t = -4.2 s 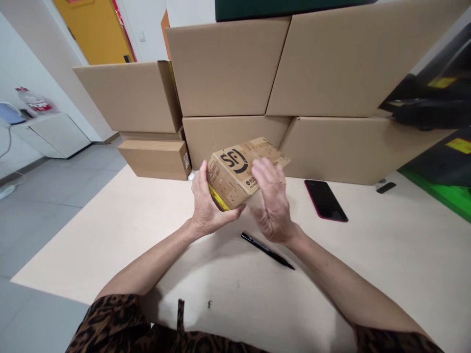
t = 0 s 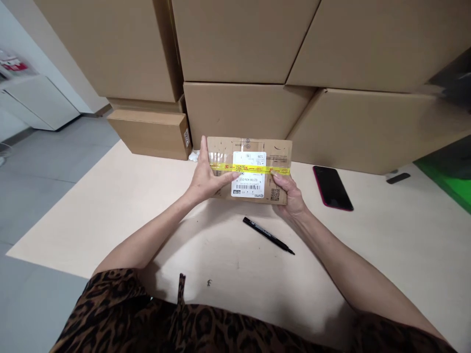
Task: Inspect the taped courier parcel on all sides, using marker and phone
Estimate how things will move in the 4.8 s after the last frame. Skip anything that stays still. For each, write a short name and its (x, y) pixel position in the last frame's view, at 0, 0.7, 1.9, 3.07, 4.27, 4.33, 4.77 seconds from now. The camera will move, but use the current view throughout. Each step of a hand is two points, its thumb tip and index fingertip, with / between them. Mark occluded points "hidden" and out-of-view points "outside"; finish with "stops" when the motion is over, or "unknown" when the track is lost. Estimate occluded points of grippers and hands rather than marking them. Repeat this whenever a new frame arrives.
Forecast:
small cardboard parcel with yellow tape: (249, 171) (245, 173) (243, 172) (248, 166) (259, 163) (260, 166) (261, 175)
left hand: (237, 176)/(204, 132) (253, 201)/(246, 157) (272, 241)/(277, 185) (207, 155)/(217, 135) (199, 137)/(219, 136) (192, 136)/(216, 132) (226, 174)/(212, 125)
right hand: (271, 174)/(271, 167) (270, 180)/(270, 167) (277, 179)/(269, 165) (283, 164)/(268, 166) unknown

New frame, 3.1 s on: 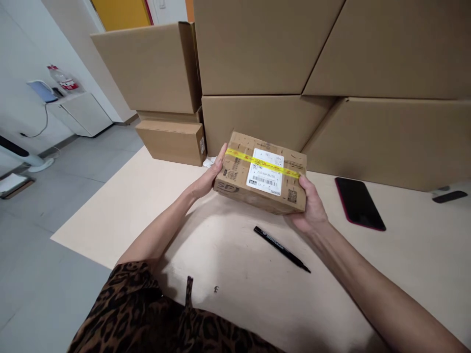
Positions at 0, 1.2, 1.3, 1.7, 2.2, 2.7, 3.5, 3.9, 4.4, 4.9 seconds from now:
small cardboard parcel with yellow tape: (261, 174) (273, 171) (273, 174) (274, 184) (280, 171) (265, 164) (301, 162) (290, 172) (280, 136) (295, 162)
left hand: (221, 161)/(231, 143) (214, 144)/(233, 144) (207, 144)/(230, 140) (238, 181)/(226, 134) unknown

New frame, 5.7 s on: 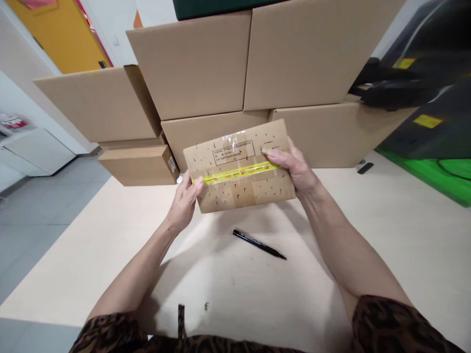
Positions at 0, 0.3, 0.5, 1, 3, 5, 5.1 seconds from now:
small cardboard parcel with yellow tape: (240, 168) (238, 161) (239, 156) (233, 159) (251, 174) (219, 166) (218, 167)
left hand: (201, 178)/(207, 165) (178, 167)/(197, 163) (180, 167)/(190, 167) (186, 174)/(185, 163) (238, 228)/(237, 202) (207, 200)/(201, 184) (206, 200)/(201, 184)
right hand: (264, 154)/(264, 132) (262, 178)/(271, 120) (256, 191)/(261, 128) (256, 193)/(262, 130) (275, 144)/(255, 153) (264, 173)/(252, 132) (255, 193)/(250, 134)

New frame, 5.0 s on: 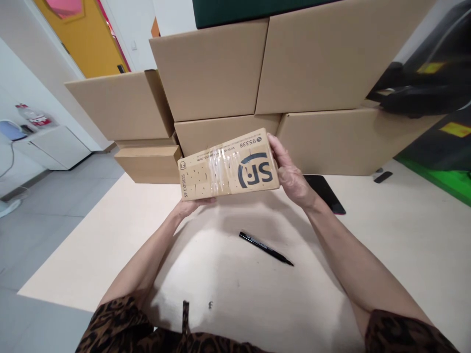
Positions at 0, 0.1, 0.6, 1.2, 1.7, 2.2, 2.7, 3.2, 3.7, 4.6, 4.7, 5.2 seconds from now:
small cardboard parcel with yellow tape: (229, 167) (228, 167) (241, 171) (238, 177) (235, 171) (244, 185) (244, 187) (243, 173) (244, 166) (243, 167) (242, 172) (248, 183)
left hand: (215, 200)/(210, 184) (214, 199)/(210, 184) (214, 193)/(190, 160) (224, 208)/(208, 162) (225, 206)/(197, 161) (226, 213)/(214, 171) (234, 222)/(221, 176) (229, 209)/(238, 213) (224, 203)/(221, 192) (209, 184)/(211, 163) (210, 187)/(215, 164) (223, 207)/(221, 166)
right hand: (276, 175)/(265, 134) (266, 195)/(263, 137) (246, 189)/(250, 150) (252, 192)/(250, 152) (259, 174)/(250, 147) (259, 163)/(253, 153) (260, 158)/(258, 166) (259, 167)/(252, 166) (260, 164)/(259, 159) (266, 177)/(262, 166) (262, 184)/(262, 166) (261, 193)/(265, 163)

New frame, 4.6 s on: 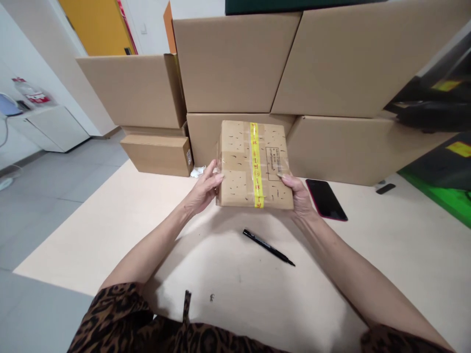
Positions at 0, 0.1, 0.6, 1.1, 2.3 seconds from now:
small cardboard parcel with yellow tape: (255, 165) (254, 170) (261, 181) (277, 179) (282, 185)
left hand: (220, 179)/(221, 157) (221, 181)/(225, 159) (235, 203)/(233, 162) (246, 222)/(226, 149) (229, 225)/(244, 166)
right hand: (279, 177)/(274, 165) (275, 183)/(274, 165) (274, 192)/(279, 163) (293, 213)/(297, 147) (322, 188)/(310, 152)

